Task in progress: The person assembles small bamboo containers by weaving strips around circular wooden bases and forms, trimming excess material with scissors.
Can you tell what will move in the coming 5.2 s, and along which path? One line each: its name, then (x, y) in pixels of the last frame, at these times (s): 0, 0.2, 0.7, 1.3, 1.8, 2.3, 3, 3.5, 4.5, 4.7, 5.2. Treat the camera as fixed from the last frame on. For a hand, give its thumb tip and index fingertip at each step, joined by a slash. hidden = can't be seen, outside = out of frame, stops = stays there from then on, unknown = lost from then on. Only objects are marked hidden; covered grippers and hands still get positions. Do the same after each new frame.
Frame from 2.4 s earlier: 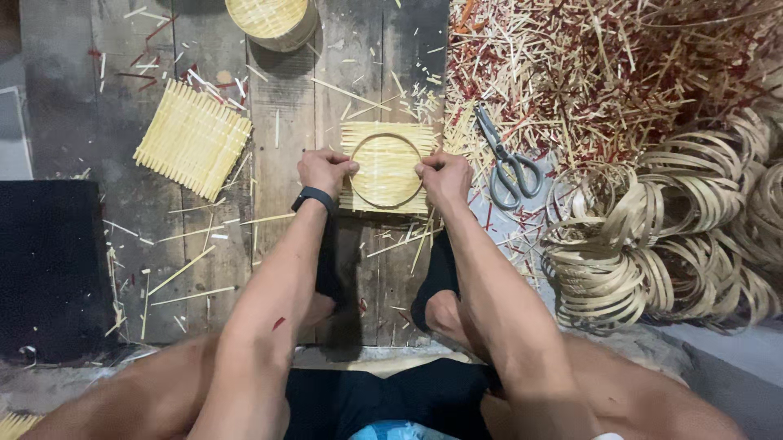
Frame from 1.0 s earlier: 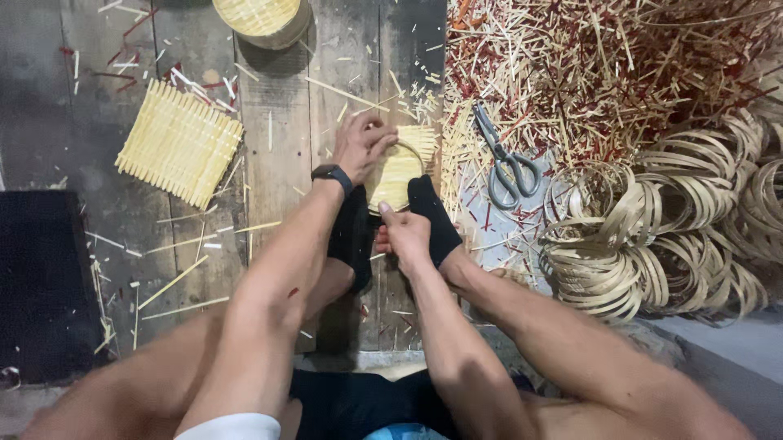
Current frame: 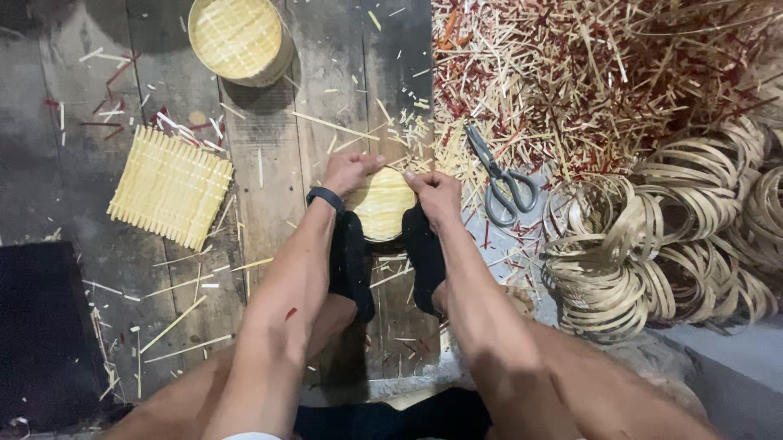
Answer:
woven yellow bamboo mat: (383, 203) (380, 204) (373, 213) (380, 186) hidden hidden hidden hidden hidden hidden hidden
round wooden form with block handle: hidden hidden hidden (373, 178) (369, 209) (392, 197) (397, 200) (402, 207) (405, 207) (395, 203) (391, 205)
gray metal scissors: (498, 176) (498, 176) (498, 176) (498, 176) (479, 184) (482, 217) (452, 194) (450, 192) (444, 188) (457, 195) (453, 195)
left hand: (382, 162)/(377, 168) (377, 160)/(368, 159) (345, 187)/(344, 192) (360, 199)/(365, 196) (394, 213)/(359, 182) (406, 221)/(405, 175) (406, 218)/(394, 181) (393, 219)/(414, 188) (403, 226)/(399, 179) (402, 221)/(378, 181) (385, 224)/(392, 188)
right hand: (407, 177)/(414, 190) (397, 145)/(397, 146) (354, 174)/(371, 181) (554, 200)/(558, 197) (491, 213)/(498, 195) (470, 233)/(489, 237) (466, 214)/(487, 200) (463, 211)/(486, 198) (463, 202)/(478, 189) (480, 208)/(487, 192) (471, 201)/(483, 194)

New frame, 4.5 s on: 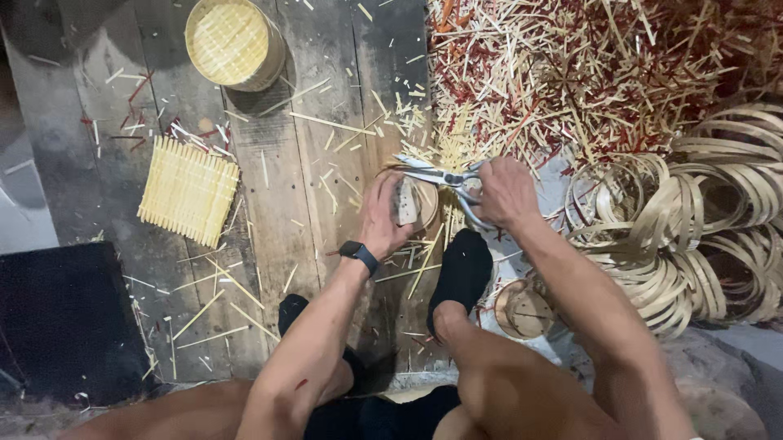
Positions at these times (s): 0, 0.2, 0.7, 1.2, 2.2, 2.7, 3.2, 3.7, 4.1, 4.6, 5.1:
gray metal scissors: (451, 180) (466, 186) (463, 186) (458, 187) (463, 191) (513, 146) (511, 157) stops
left hand: (407, 220)/(398, 173) (405, 216)/(376, 177) (390, 218)/(393, 183) (415, 213)/(375, 182) (407, 231)/(384, 171) (377, 170)/(373, 176) (408, 173)/(402, 171) (405, 167)/(398, 165) (385, 209)/(380, 205) (386, 226)/(391, 219) (384, 218)/(379, 199)
right hand: (475, 193)/(492, 178) (494, 198)/(503, 181) (484, 191)/(499, 183) (482, 197)/(492, 186) (488, 204)/(497, 195) (504, 176)/(508, 173) (440, 187)/(445, 190) (440, 188)/(445, 191) (441, 205)/(443, 209) (433, 221)/(434, 224) (442, 211)/(447, 207)

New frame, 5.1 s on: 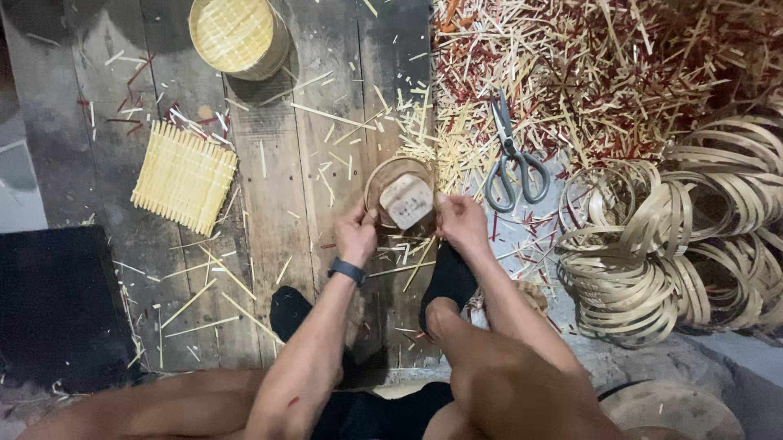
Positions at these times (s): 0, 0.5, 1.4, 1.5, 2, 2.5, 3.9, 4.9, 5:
woven yellow bamboo mat: hidden hidden (353, 179) (353, 180) (308, 99) (240, 26) (260, 44) (263, 36) (265, 35)
thin bamboo ring: (401, 194) (385, 189) (353, 179) (353, 180) (307, 99) (240, 25) (259, 41) (261, 34) (265, 34)
round wooden form with block handle: (404, 198) (416, 196) (436, 220) (435, 220) (441, 223) (447, 224) (399, 207) stops
stack of round bamboo trays: (239, 35) (239, 35) (239, 35) (239, 35) (239, 35) (239, 35) (239, 35) (250, 38) (254, 38)
left hand: (378, 210)/(373, 191) (391, 174)/(396, 162) (393, 203)/(379, 179) (387, 199)/(380, 184) (311, 149)/(326, 129) (267, 84)/(269, 55) (217, 86)/(227, 100) (222, 41)/(231, 43) (223, 40)/(233, 41)
right hand: (436, 204)/(441, 200) (405, 217)/(430, 185) (445, 230)/(441, 210) (444, 231)/(440, 209) (453, 232)/(447, 210) (460, 233)/(454, 210) (417, 133)/(443, 151) (290, 16)/(292, 20) (292, 18)/(297, 26)

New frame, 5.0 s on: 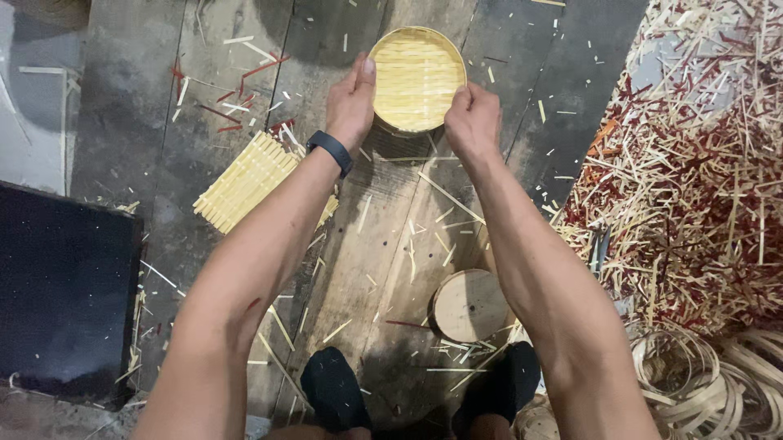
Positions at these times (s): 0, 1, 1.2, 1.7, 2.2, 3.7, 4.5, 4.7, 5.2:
left hand: (370, 61)/(362, 54) (363, 49)/(366, 60) (362, 52)/(370, 63) (336, 111)/(318, 100) (323, 135)/(304, 110) (371, 98)/(364, 75) (371, 95)/(358, 68) (361, 123)/(344, 96) (284, 224)/(269, 197)
right hand: (460, 87)/(451, 89) (455, 89)/(440, 90) (453, 90)/(438, 94) (522, 189)/(527, 192) (549, 394)/(548, 365) (456, 91)/(457, 66) (455, 101)/(451, 90) (466, 106)/(471, 94) (558, 398)/(555, 378)

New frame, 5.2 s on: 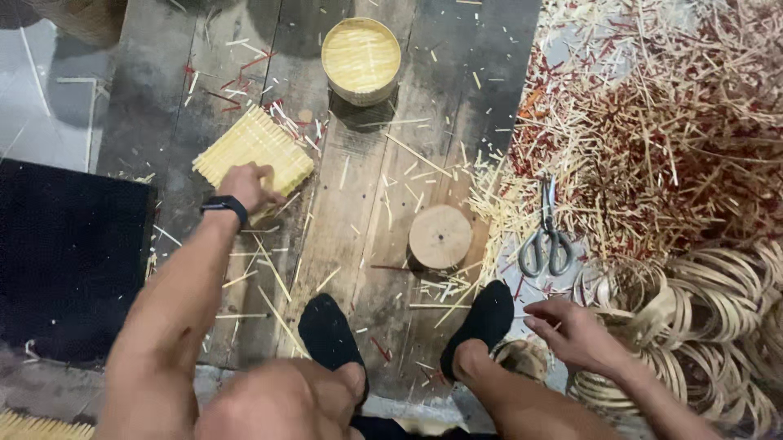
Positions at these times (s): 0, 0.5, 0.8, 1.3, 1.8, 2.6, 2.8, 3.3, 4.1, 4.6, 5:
woven yellow bamboo mat: (253, 158) (305, 107) (435, 238) stops
thin bamboo ring: hidden hidden hidden hidden hidden (608, 267) (562, 328) (499, 302) (463, 208) (449, 248) (433, 230)
left hand: (281, 202)/(267, 181) (273, 137)/(275, 140) (417, 278)/(437, 260) (393, 234)/(385, 228) (425, 224)/(426, 209) (498, 305)/(518, 293) (559, 290)/(578, 273) (489, 213)/(502, 238) (415, 171)/(437, 188) (441, 190)/(425, 209) (408, 201)/(404, 203)
right hand: (529, 322)/(528, 312) (490, 285)/(486, 293) (463, 246)/(458, 247) (456, 251)/(456, 245) (557, 299)/(560, 294) (583, 280)/(580, 276) (594, 298)/(591, 282) (508, 263)/(509, 249) (520, 213)/(497, 210) (495, 211)/(484, 242) (467, 233)/(469, 232)

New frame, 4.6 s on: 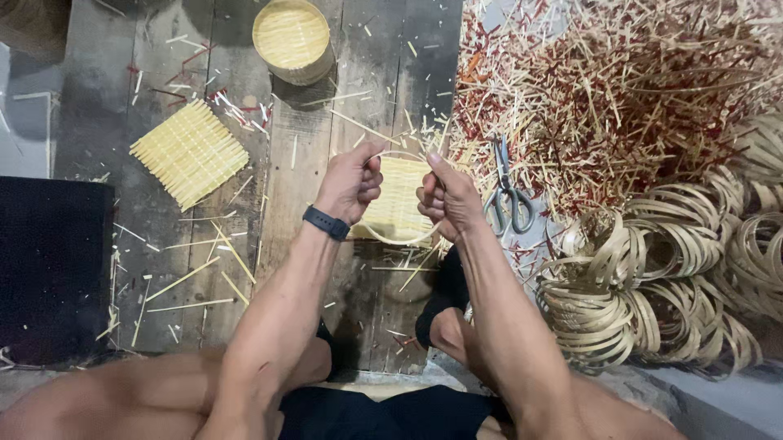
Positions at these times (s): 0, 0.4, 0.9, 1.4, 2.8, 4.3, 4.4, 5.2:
gray metal scissors: (504, 186) (504, 186) (504, 186) (504, 186) (504, 186) (504, 186) (504, 186) (499, 203)
thin bamboo ring: (399, 198) (395, 192) (392, 203) (391, 206) (398, 210) (386, 213) (386, 212) hidden
left hand: (381, 144)/(369, 164) (364, 168)/(361, 171) (358, 192)/(357, 188) (359, 195)/(353, 192) (406, 180)/(406, 173) (370, 179)/(365, 189) (370, 179)/(365, 186) (410, 248)/(429, 235)
right hand: (434, 154)/(432, 186) (428, 190)/(431, 190) (422, 203)/(429, 198) (423, 201)/(428, 195) (388, 235)/(384, 253) (401, 180)/(406, 186) (400, 181)/(404, 187) (504, 241)/(516, 232)

